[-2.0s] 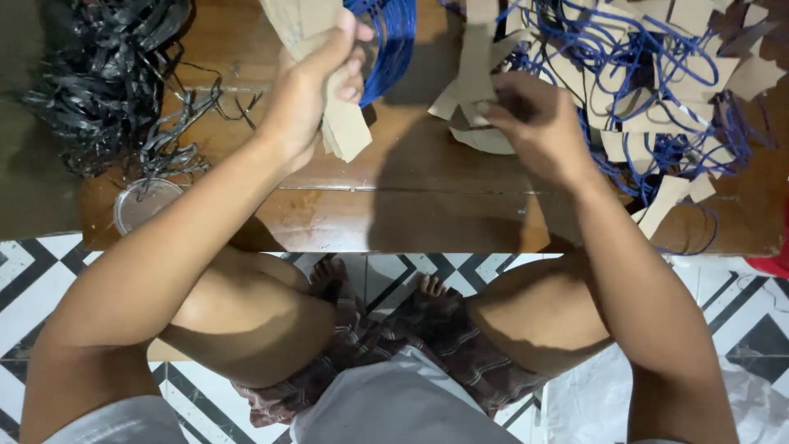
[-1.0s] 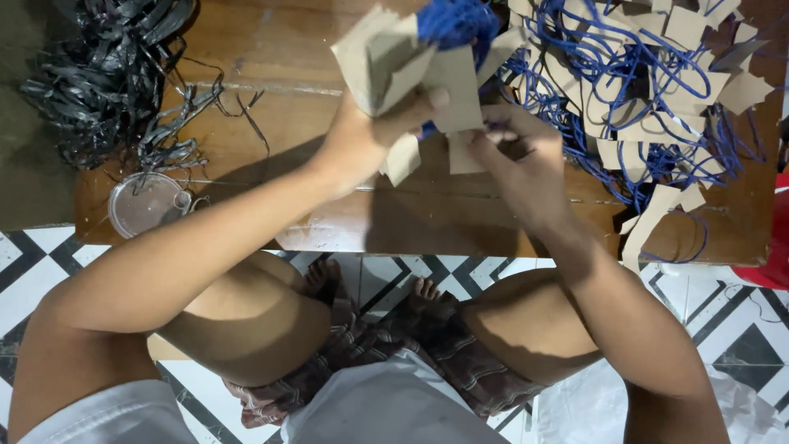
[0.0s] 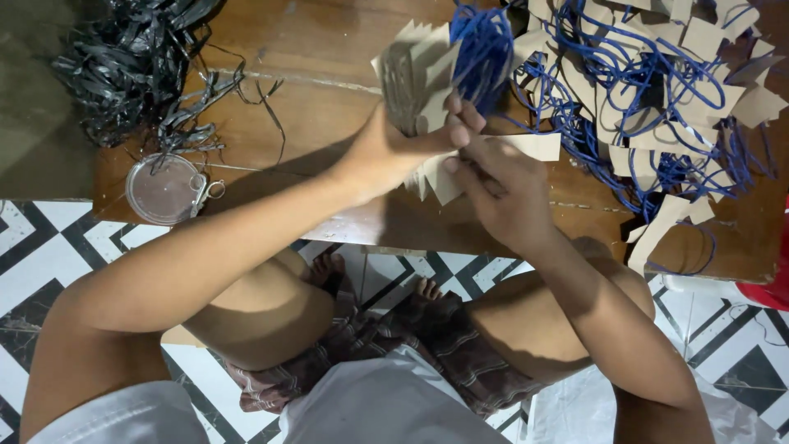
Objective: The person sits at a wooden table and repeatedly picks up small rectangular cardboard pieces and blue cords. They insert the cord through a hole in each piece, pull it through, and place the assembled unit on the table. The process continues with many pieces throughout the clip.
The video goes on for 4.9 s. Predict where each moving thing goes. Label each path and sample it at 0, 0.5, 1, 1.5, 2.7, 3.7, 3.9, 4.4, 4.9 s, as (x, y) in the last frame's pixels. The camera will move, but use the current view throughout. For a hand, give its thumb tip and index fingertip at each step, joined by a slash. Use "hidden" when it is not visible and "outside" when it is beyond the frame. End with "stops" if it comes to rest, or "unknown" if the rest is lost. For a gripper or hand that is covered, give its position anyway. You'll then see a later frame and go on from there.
stack of cardboard strips with blue cord loops: (425, 99) (455, 110) (465, 136) (469, 146) (471, 145) (498, 118) (479, 134) (439, 169) (429, 140)
left hand: (485, 136)/(472, 107) (485, 172)/(481, 113) (477, 207)/(479, 149) (482, 214)/(488, 147) (449, 169)/(462, 129) (447, 134)/(432, 124) (422, 177)/(444, 101) (453, 184)/(474, 152) (450, 162)/(475, 109)
right hand: (453, 165)/(453, 135) (483, 149)/(499, 84) (466, 154)/(471, 99) (464, 157)/(474, 114) (507, 141)/(516, 120) (567, 108)/(608, 102) (534, 127)/(556, 108) (477, 141)/(489, 115) (505, 139)/(493, 122)

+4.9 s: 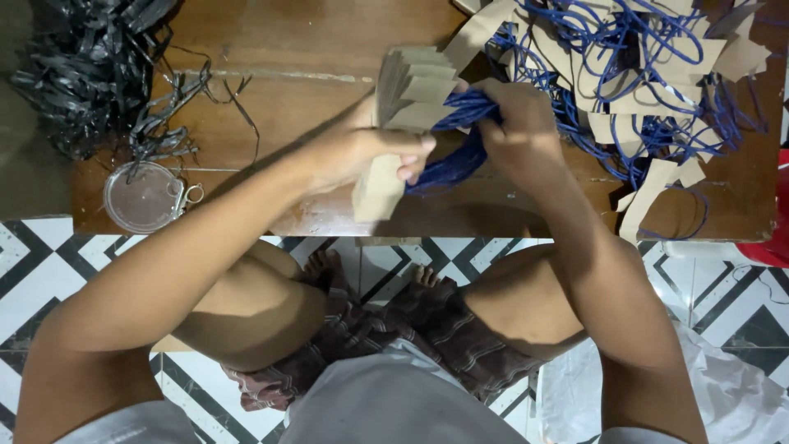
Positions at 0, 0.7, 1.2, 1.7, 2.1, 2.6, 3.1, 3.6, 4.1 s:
stack of cardboard strips with blue cord loops: (404, 126) (439, 123) (370, 98) (372, 67) (377, 68) (357, 57) (348, 54) (394, 72) (415, 82)
cardboard strip with blue cord: (478, 32) (478, 32) (478, 32) (478, 32) (487, 28) outside (574, 15) (434, 78) (423, 87)
left hand: (426, 148)/(449, 89) (453, 165)/(470, 140) (387, 114)/(400, 109) (394, 38)/(401, 50) (413, 52)/(405, 71) (377, 26)/(395, 55) outside/(386, 15) (417, 60)/(427, 33) (441, 104)/(459, 84)
right hand: (484, 119)/(470, 101) (496, 116)/(484, 115) (503, 128)/(501, 97) (489, 156)/(494, 113) (493, 138)/(491, 110) (600, 44)/(584, 44) (696, 34)/(672, 46) (545, 81)/(539, 83) (540, 64)/(534, 49)

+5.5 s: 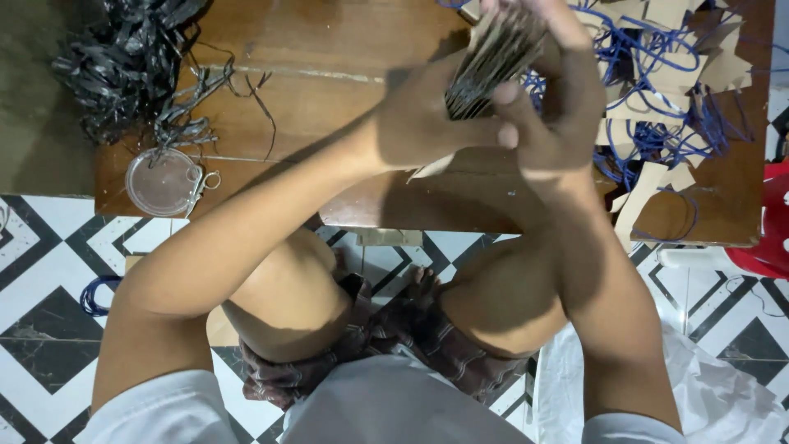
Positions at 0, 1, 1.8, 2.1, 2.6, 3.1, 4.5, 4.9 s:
stack of cardboard strips with blue cord loops: (491, 74) (528, 90) (505, 106) (496, 98) (482, 99) (454, 120) (380, 25) (421, 32)
cardboard strip with blue cord: hidden hidden hidden hidden hidden hidden (500, 87) (514, 105)
left hand: (512, 141)/(511, 88) (434, 196)/(462, 40) (402, 102)/(414, 123) (480, 191)/(485, 73) (426, 143)/(468, 119) (455, 155)/(473, 136) outside/(416, 9) (460, 102)/(476, 21)
right hand: (496, 87)/outside (548, 50)/(584, 18) (519, 69)/(558, 26) (514, 66)/(547, 21) (499, 102)/(529, 48) (477, 110)/(492, 74) (575, 40)/(589, 17) (632, 21)/(626, 12)

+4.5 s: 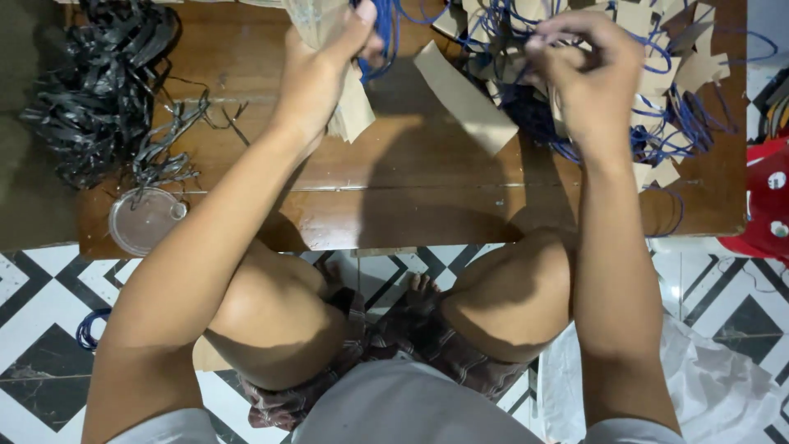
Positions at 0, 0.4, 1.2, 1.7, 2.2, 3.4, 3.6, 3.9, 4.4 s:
stack of cardboard strips with blue cord loops: (339, 52) (379, 57) (408, 73) (389, 74) (412, 93) (435, 79) (438, 90) (434, 92) (422, 131)
cardboard strip with blue cord: (466, 99) (480, 117) (488, 78) (471, 107) (436, 104) hidden hidden hidden hidden
left hand: (365, 18)/(373, 32) (426, 121)/(432, 43) (439, 122)/(423, 86) (429, 79)/(437, 78) (441, 104)/(417, 126) (431, 141)/(441, 106) (430, 149)/(440, 117) (439, 135)/(441, 109) (446, 146)/(444, 150)
right hand: (534, 47)/(544, 25) (584, 29)/(579, 20) (498, 68)/(517, 60) (480, 100)/(496, 56) (442, 95)/(480, 83) (430, 107)/(481, 18) (440, 103)/(471, 26) (431, 102)/(449, 31) (444, 115)/(451, 98)

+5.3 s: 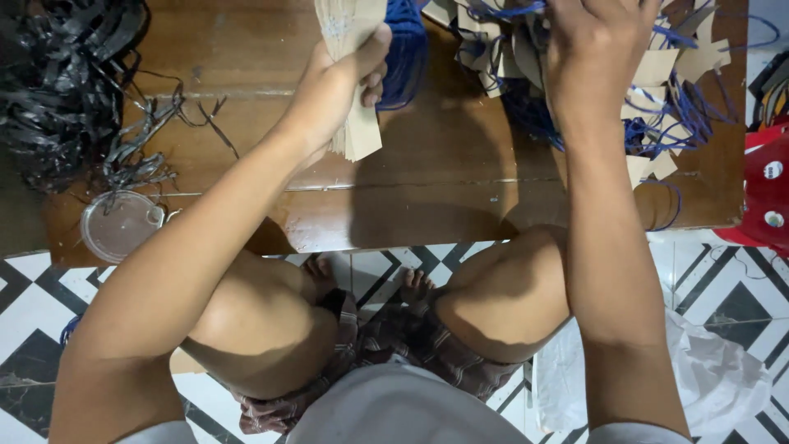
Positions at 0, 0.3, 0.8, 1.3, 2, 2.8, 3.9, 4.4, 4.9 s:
stack of cardboard strips with blue cord loops: (357, 68) (339, 49) (331, 48) (343, 52) (332, 50) (360, 56) (367, 81) (394, 90) (400, 76)
cardboard strip with blue cord: hidden (500, 15) (471, 27) (455, 46) (499, 72) (424, 55) (384, 64) hidden hidden
cardboard strip with blue cord: hidden hidden hidden (435, 99) (457, 55) hidden (445, 115) (420, 107) hidden
left hand: (387, 33)/(386, 61) (361, 17)/(382, 48) (369, 29)/(381, 11) (389, 49)/(394, 15) (346, 5)/(342, 10) (407, 87)/(390, 46) (409, 102)/(410, 99) (430, 115)/(442, 107) (437, 129)/(423, 103)

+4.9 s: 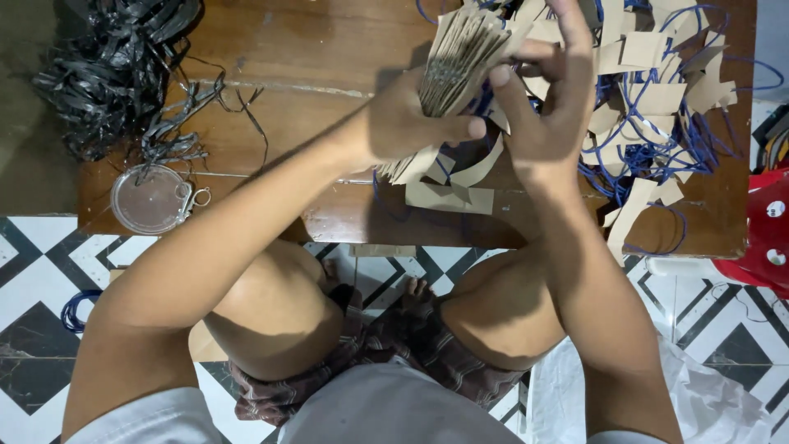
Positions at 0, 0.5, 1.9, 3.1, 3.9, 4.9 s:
stack of cardboard strips with blue cord loops: (450, 84) (458, 87) (398, 85) (431, 114) (390, 139) (296, 46)
left hand: (480, 134)/(466, 111) (484, 156)/(475, 96) (433, 89)/(444, 76) (424, 147)/(448, 114) (402, 162)/(403, 151) (295, 47)/(320, 39)
right hand: (495, 77)/(546, 4) (466, 99)/(508, 17) (404, 184)/(418, 85) (388, 125)/(414, 75) (378, 129)/(390, 107) (344, 145)/(360, 138)

